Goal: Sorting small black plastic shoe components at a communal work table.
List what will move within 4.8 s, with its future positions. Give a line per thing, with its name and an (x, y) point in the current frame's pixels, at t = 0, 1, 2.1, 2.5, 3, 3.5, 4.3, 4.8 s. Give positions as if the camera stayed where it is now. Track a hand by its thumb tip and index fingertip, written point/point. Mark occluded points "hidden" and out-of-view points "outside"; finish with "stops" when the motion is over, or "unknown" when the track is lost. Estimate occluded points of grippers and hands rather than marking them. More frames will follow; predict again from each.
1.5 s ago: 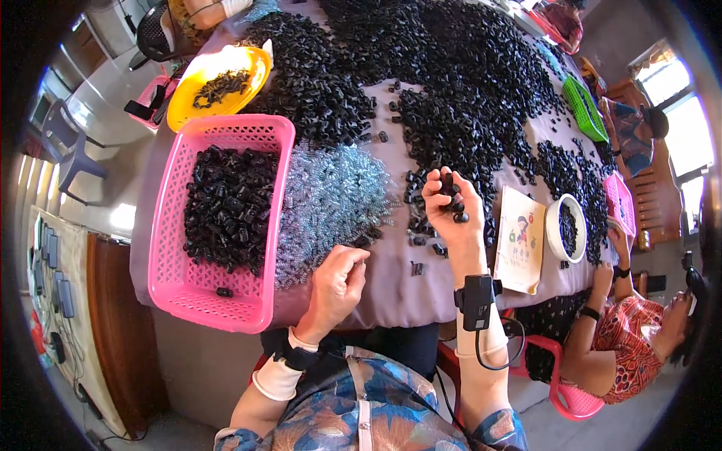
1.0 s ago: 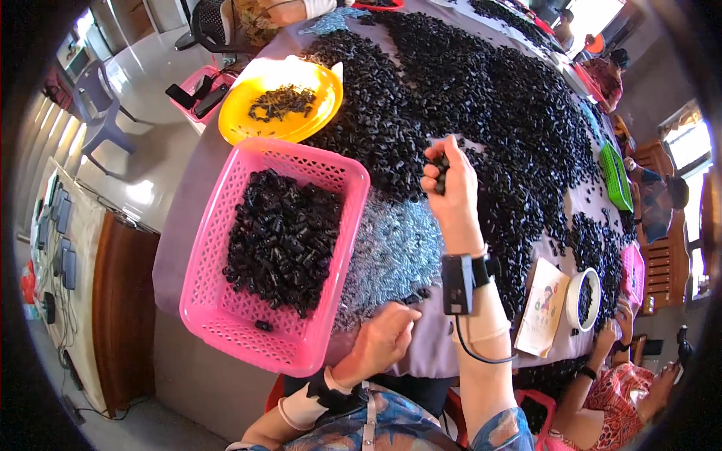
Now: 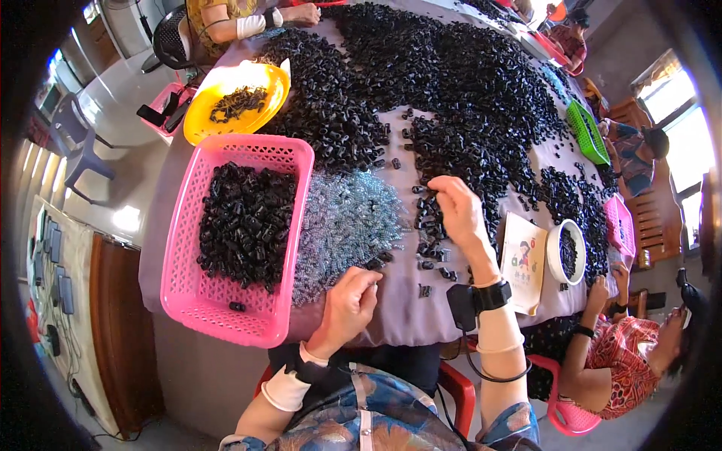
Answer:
small heap of black plastic parts: (451, 186) (442, 229) (427, 256) (417, 257) (420, 267) stops
left hand: (372, 286)/(377, 277) (365, 282)/(372, 274) (365, 282)/(372, 274) (367, 280)/(372, 272) (368, 280)/(373, 271) (366, 280)/(370, 271) (391, 295)/(397, 283) (389, 288)/(396, 278)
right hand: (438, 194)/(431, 183) (442, 207)/(445, 192) (432, 239)/(430, 226) (411, 264)/(416, 238) (434, 276)/(435, 254) (445, 297)/(445, 292) (446, 301)/(444, 295) (438, 229)/(440, 228)

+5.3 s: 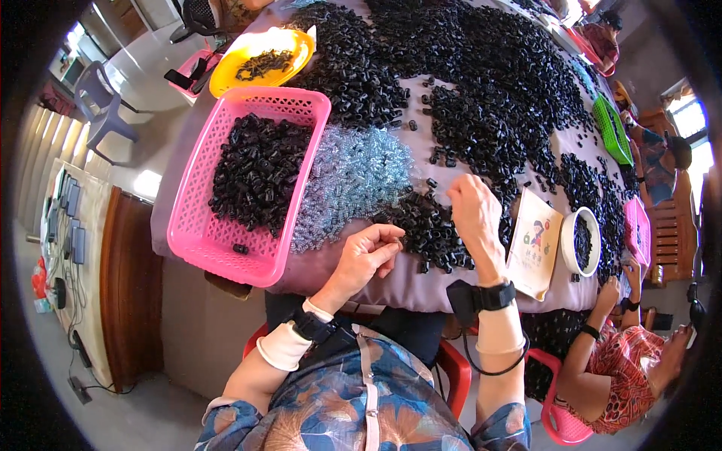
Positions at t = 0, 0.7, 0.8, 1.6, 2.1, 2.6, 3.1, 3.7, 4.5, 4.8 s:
small black plastic shell: hidden hidden hidden hidden (424, 264) (411, 254) (405, 256) (399, 258) stops
left hand: (396, 245)/(403, 234) (394, 248)/(401, 236) (394, 248)/(401, 236) (394, 251)/(396, 240) (394, 250)/(401, 241) (395, 247)/(402, 239) (399, 247)/(402, 243) (393, 249)/(396, 245) (395, 255)/(397, 251) (395, 259)/(397, 255)
right hand: (450, 190)/(458, 188) (462, 230)/(455, 221) (462, 233)/(455, 225) (585, 249)/(585, 247) (420, 266)/(425, 262) (413, 263)/(416, 253) (405, 263)/(412, 251) (399, 265)/(401, 248) (406, 264)/(404, 254) (402, 264)/(402, 256)

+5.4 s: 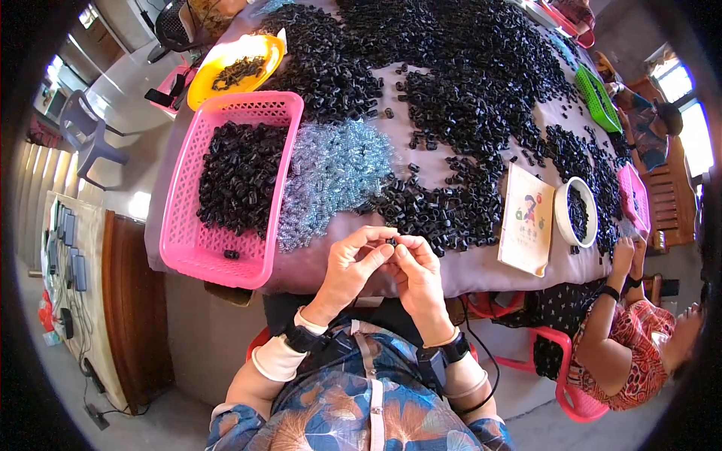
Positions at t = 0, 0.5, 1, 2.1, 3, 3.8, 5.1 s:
small black plastic shell: (391, 242) (390, 246) (388, 244) (385, 241) (380, 232) (380, 231) (388, 237)
tiny clear blue plastic insert: hidden hidden hidden hidden (389, 185) (393, 198) (389, 242)
left hand: (391, 249)/(395, 233) (386, 250)/(390, 241) (385, 251)/(393, 238) (379, 236)/(383, 236) (371, 230)/(375, 227) (372, 232)/(380, 224) (383, 236)/(388, 230)
right hand: (400, 248)/(399, 240) (396, 250)/(396, 243) (390, 252)/(392, 247) (395, 244)/(393, 241) (396, 188)/(399, 184) (401, 206)/(398, 202) (387, 245)/(393, 246)

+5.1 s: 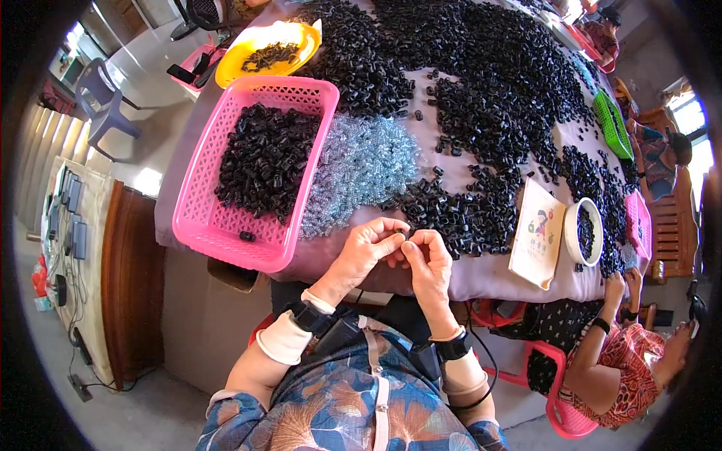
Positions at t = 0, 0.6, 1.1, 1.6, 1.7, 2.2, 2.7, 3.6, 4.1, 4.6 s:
small black plastic shell: hidden hidden hidden hidden hidden hidden (391, 206) (396, 231) (396, 228) (392, 227)
left hand: (402, 234)/(407, 229) (393, 240)/(395, 227) (396, 242)/(396, 226) (398, 243)/(399, 224) (399, 243)/(399, 226) (337, 169)/(328, 151) (387, 212)/(386, 202) (394, 235)/(396, 230) stops
right hand: (405, 243)/(410, 244) (385, 256)/(390, 232) (390, 257)/(394, 236) (392, 253)/(395, 231) (400, 251)/(401, 228) (419, 243)/(412, 238) (416, 245)/(409, 242) (422, 240)/(426, 232) (411, 242)/(408, 232) (421, 246)/(423, 237)

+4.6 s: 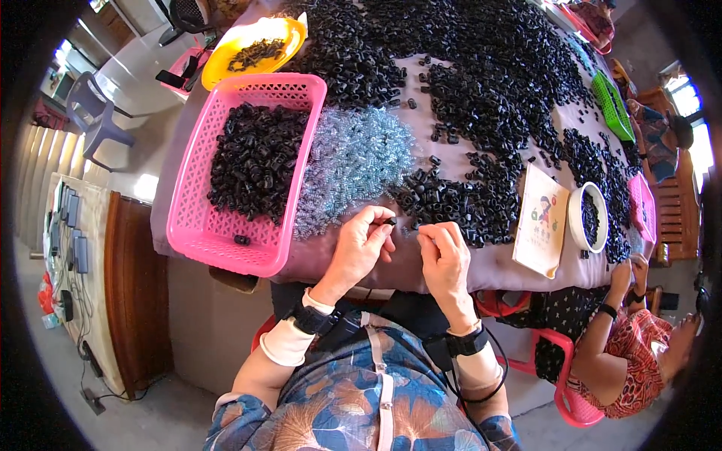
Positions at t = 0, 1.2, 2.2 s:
left hand: (389, 225)/(392, 219) (390, 225)/(393, 218) (382, 222)/(385, 205)
right hand: (421, 239)/(422, 230) (410, 223)/(418, 221) (435, 242)/(430, 234)

